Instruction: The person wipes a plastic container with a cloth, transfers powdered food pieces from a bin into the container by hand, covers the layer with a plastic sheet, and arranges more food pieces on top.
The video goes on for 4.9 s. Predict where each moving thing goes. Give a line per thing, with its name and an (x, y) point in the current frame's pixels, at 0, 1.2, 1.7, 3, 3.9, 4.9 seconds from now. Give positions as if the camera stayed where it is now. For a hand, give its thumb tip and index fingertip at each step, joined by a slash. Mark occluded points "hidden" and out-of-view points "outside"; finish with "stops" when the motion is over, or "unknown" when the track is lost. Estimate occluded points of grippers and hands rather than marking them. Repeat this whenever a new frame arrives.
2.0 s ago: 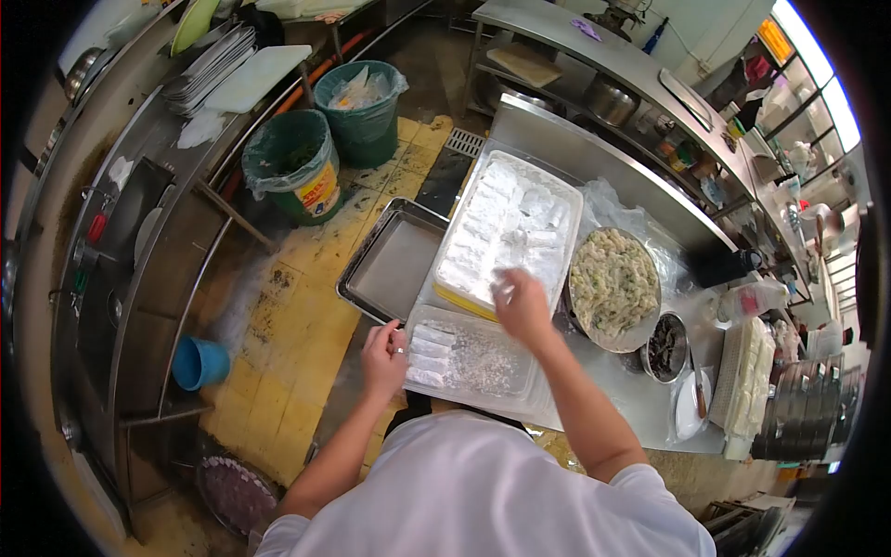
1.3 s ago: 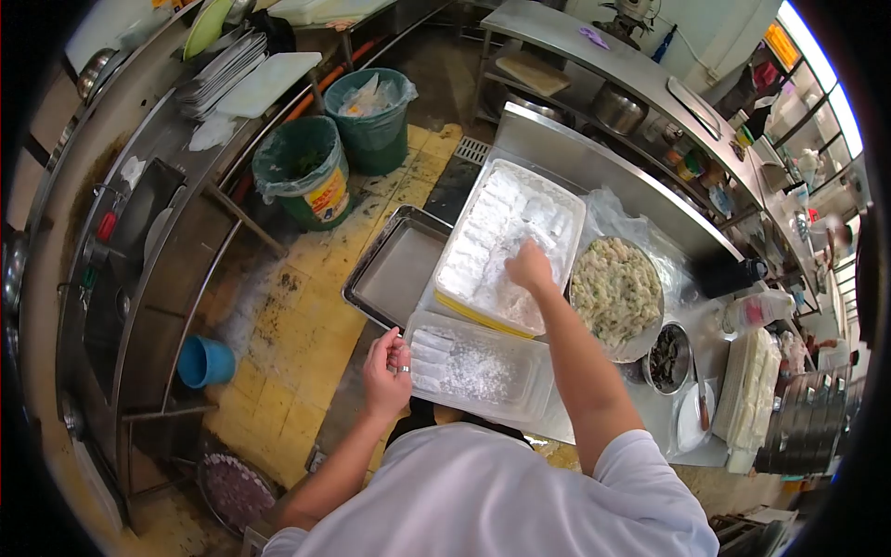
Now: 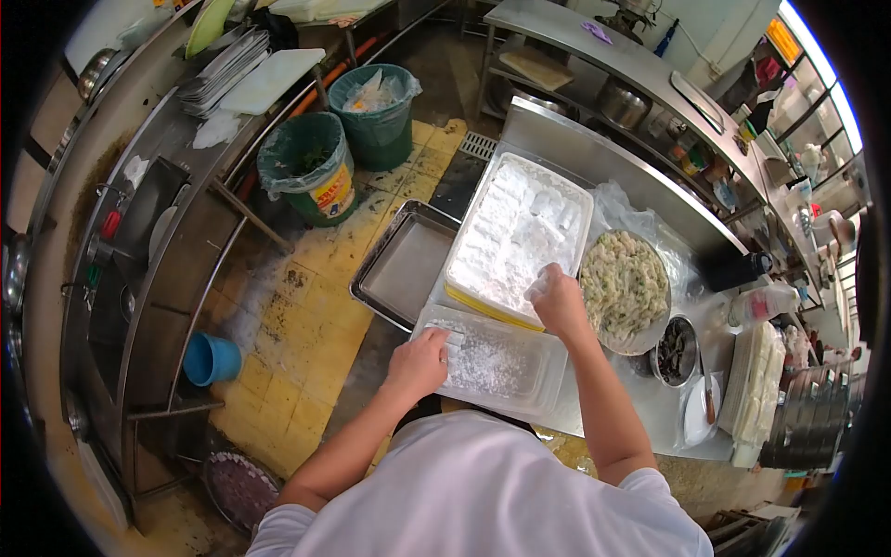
powdered white food roll: (537, 287) (510, 270) (531, 273) (483, 341) (483, 328) (483, 328)
powdered white food roll: hidden hidden hidden hidden (546, 227) (519, 257)
left hand: (441, 353)/(445, 335) (417, 343)/(416, 329) (410, 341)/(407, 329) (419, 338)/(418, 323) (416, 338)/(413, 321) (419, 350)/(415, 336)
right hand: (536, 294)/(545, 276) (508, 269)/(513, 261) (526, 282)/(532, 265) (489, 357)/(500, 341) (543, 238)/(551, 224) (521, 266)/(520, 251)

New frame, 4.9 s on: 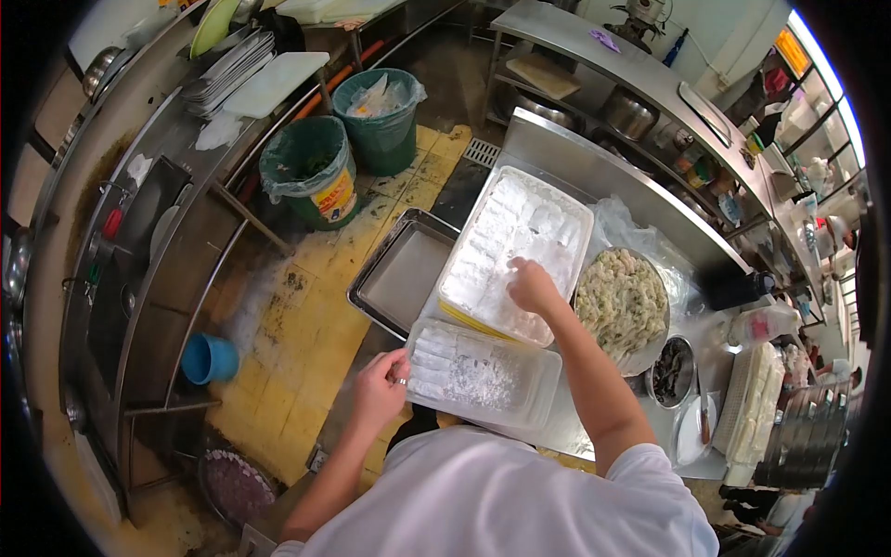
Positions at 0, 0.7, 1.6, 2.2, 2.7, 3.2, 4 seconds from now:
powdered white food roll: (514, 274) (476, 358) stops
powdered white food roll: hidden hidden hidden (510, 272) (516, 284) (498, 355) (466, 371)
left hand: (407, 366)/(404, 353) (426, 360)/(426, 346) (416, 358)/(416, 346) (404, 373)/(404, 361) (420, 367)/(419, 355) (418, 372)/(417, 360) (429, 358)/(430, 346)
right hand: (515, 283)/(515, 268) (481, 381)/(491, 361) (511, 317)/(520, 302) (513, 279)/(513, 273) (519, 296)/(519, 283) (507, 364)/(515, 349) (473, 382)/(477, 376)

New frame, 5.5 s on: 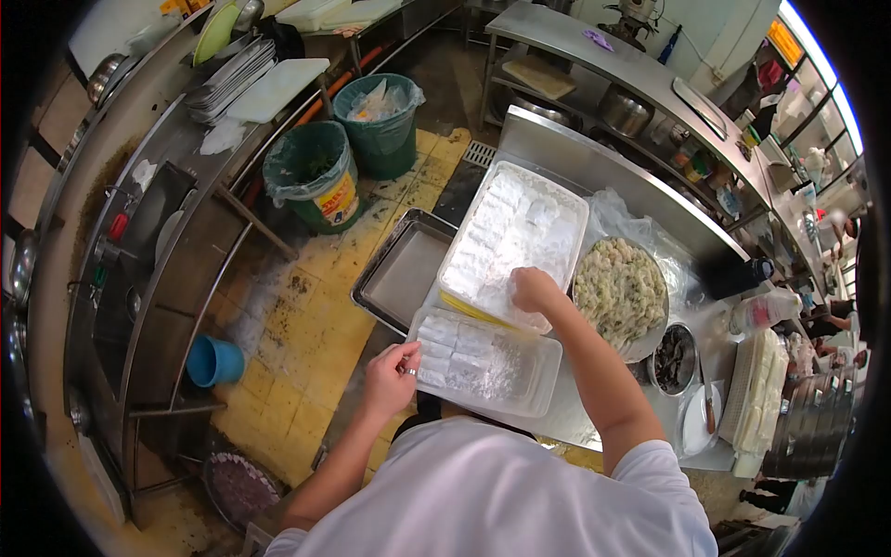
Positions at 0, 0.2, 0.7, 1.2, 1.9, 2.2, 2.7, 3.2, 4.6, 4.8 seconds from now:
powdered white food roll: (514, 288) (512, 277) (488, 359) (463, 373) stops
powdered white food roll: hidden hidden hidden hidden hidden (530, 222) (511, 263) (507, 318) hidden hidden
left hand: (418, 357)/(418, 345) (414, 360)/(414, 349) (422, 360)/(421, 350) (434, 358)/(434, 346) (427, 346)/(427, 335) (430, 353)/(430, 343) (431, 343)/(431, 333) (411, 363)/(411, 354) (396, 357)/(396, 348) (397, 354)/(397, 345)
right hand: (518, 292)/(515, 281) (513, 286)/(507, 275) (492, 369)/(493, 355) (472, 381)/(474, 368) (536, 242)/(540, 228) (530, 227)/(530, 220) (511, 256)/(519, 250) (513, 328)/(510, 308) (478, 268)/(477, 275) (476, 269)/(476, 277)

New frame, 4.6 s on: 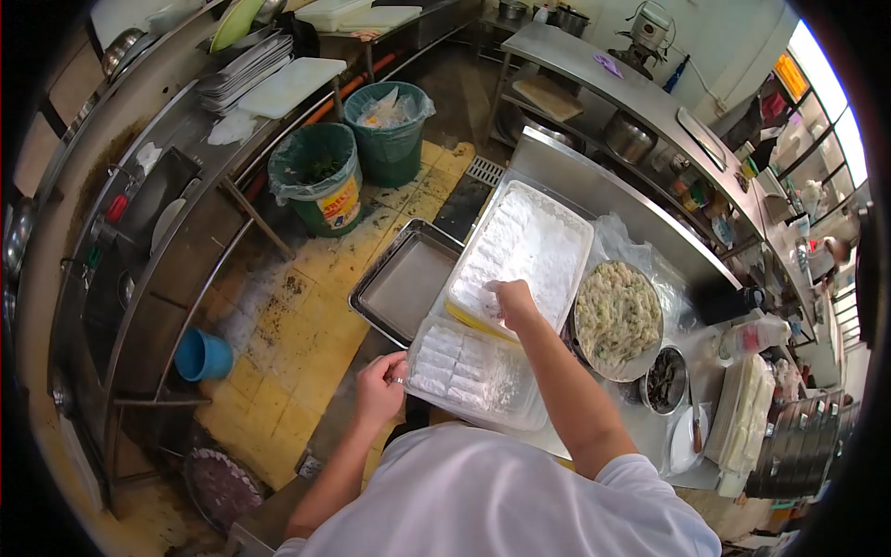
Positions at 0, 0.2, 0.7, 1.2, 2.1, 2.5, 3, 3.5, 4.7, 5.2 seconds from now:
powdered white food roll: (480, 290) (483, 287) (493, 274) (531, 275) (508, 282) (524, 317) (513, 295) (536, 311) (509, 371) (507, 368)
left hand: (404, 365)/(405, 356) (405, 362)/(405, 353) (406, 362)/(405, 354) (400, 359)/(400, 351) (400, 362)/(399, 354) (391, 363)/(391, 355) (400, 363)/(399, 354) (406, 358)/(405, 349) (437, 357)/(438, 347) (436, 354)/(436, 344)
right hand: (486, 283)/(485, 290) (484, 284)/(483, 291) (489, 269)/(498, 262) (535, 285)/(532, 265) (505, 281)/(515, 272) (525, 325)/(521, 313) (509, 294)/(523, 287) (544, 321)/(546, 303) (515, 384)/(524, 370) (517, 369)/(518, 367)

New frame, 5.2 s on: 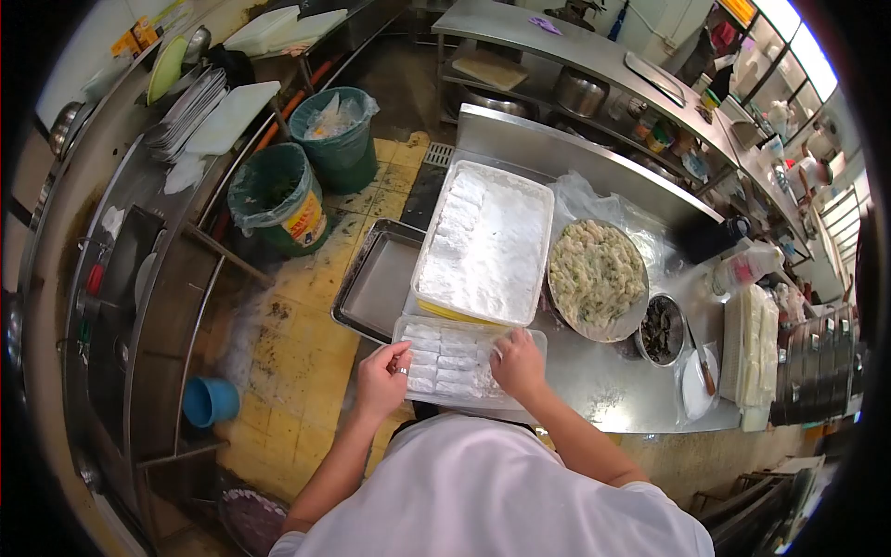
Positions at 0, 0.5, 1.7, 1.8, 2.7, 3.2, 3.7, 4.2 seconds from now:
powdered white food roll: hidden (470, 271) (517, 317) (505, 354) (490, 370) stops
powdered white food roll: hidden hidden hidden hidden (464, 262) (494, 261) (500, 281) (493, 380)
left hand: (410, 354)/(408, 344) (378, 374)/(376, 365) (405, 368)/(405, 358) (413, 363)/(412, 354) (412, 358)/(411, 348) (385, 373)/(383, 364) (413, 361)/(411, 351) (426, 357)/(426, 347)
right hand: (498, 352)/(499, 349) (475, 281)/(475, 275) (521, 327)/(522, 311) (509, 366)/(511, 348) (468, 274)/(469, 259) (491, 270)/(497, 254) (503, 285)/(504, 273) (500, 384)/(505, 373)

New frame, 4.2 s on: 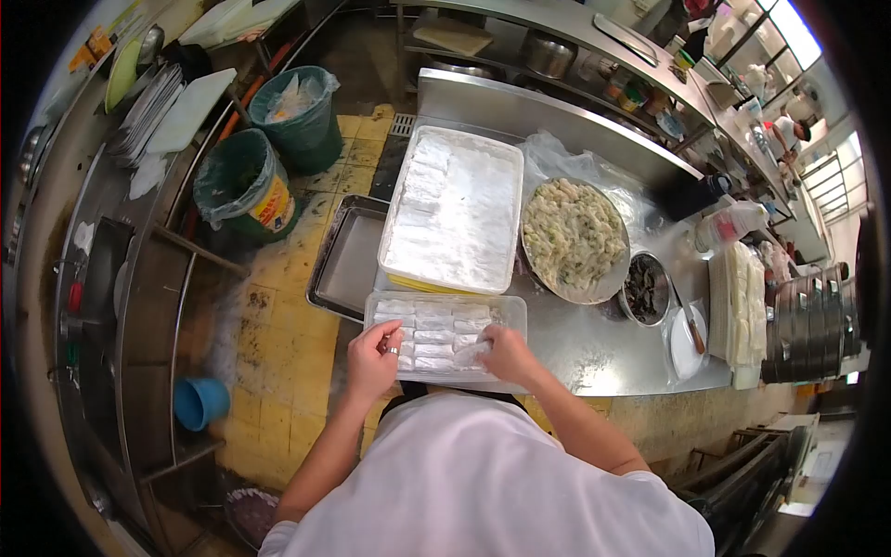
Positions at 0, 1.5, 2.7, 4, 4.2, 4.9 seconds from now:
left hand: (399, 335)/(398, 323) (389, 330)/(389, 320) (361, 342)/(360, 335) (393, 339)/(393, 331) (396, 341)/(396, 331) (494, 294)/(495, 277)
right hand: (481, 356)/(485, 343) (476, 367)/(484, 353) (473, 240)/(474, 227) (472, 366)/(492, 346) (482, 336)/(495, 326) (562, 216)/(560, 203)

